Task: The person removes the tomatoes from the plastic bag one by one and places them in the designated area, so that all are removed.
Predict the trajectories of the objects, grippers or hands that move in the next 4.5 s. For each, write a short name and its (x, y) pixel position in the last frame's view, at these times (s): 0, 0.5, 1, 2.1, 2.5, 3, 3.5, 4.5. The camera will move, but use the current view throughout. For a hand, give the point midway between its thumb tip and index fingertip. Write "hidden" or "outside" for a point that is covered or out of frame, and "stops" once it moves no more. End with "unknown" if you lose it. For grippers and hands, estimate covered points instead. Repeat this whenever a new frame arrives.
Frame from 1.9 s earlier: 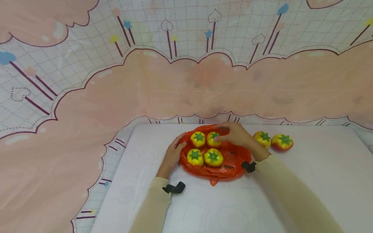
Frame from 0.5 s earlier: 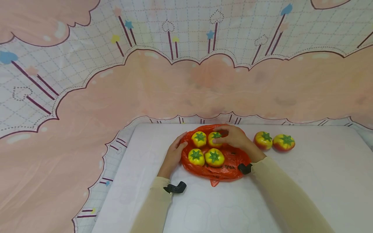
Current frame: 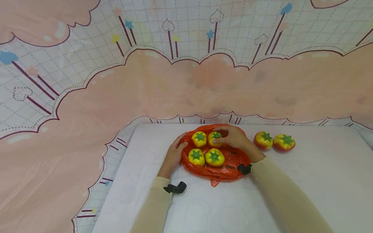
yellow-red tomato: (215, 139) (215, 139) (218, 138) (226, 134) (231, 134) (238, 134) (245, 134) (257, 136)
right hand: (209, 136) (209, 136) (210, 135) (219, 130) (223, 131) (231, 130) (238, 130) (253, 131)

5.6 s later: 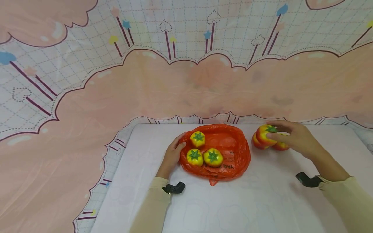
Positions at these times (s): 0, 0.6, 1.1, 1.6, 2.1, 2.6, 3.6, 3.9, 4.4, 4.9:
yellow-red tomato: (267, 135) (274, 135) (281, 137) (290, 137) (299, 136) (304, 136) (307, 140) (306, 140) (304, 142) (302, 142)
right hand: (262, 130) (270, 129) (277, 131) (287, 131) (297, 130) (302, 130) (306, 133) (304, 133) (301, 134) (299, 135)

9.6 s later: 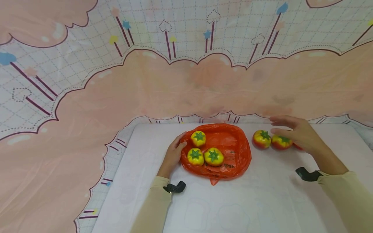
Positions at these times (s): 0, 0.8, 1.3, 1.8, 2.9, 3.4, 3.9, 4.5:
right hand: (266, 124) (250, 127) (241, 129) (232, 132) (215, 138) (210, 142) (206, 146) (205, 151)

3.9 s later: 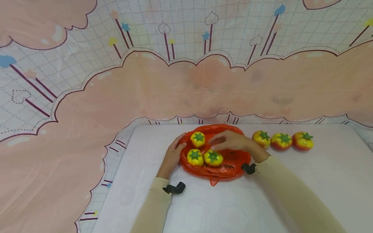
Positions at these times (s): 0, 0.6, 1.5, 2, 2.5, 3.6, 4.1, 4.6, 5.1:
yellow-red tomato: (213, 158) (213, 158) (214, 158) (214, 158) (214, 158) (218, 153) (224, 151) (234, 149) (242, 149)
right hand: (206, 147) (204, 151) (205, 154) (205, 154) (206, 154) (210, 148) (216, 145) (227, 143) (235, 143)

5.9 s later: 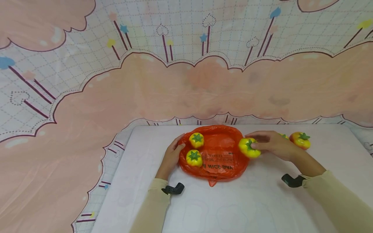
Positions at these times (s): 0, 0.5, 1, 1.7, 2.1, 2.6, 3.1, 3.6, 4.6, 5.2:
yellow-red tomato: (249, 148) (255, 148) (261, 150) (265, 154) (266, 156) (267, 158) (266, 159) (265, 160) stops
right hand: (244, 142) (249, 142) (256, 144) (261, 148) (261, 149) stops

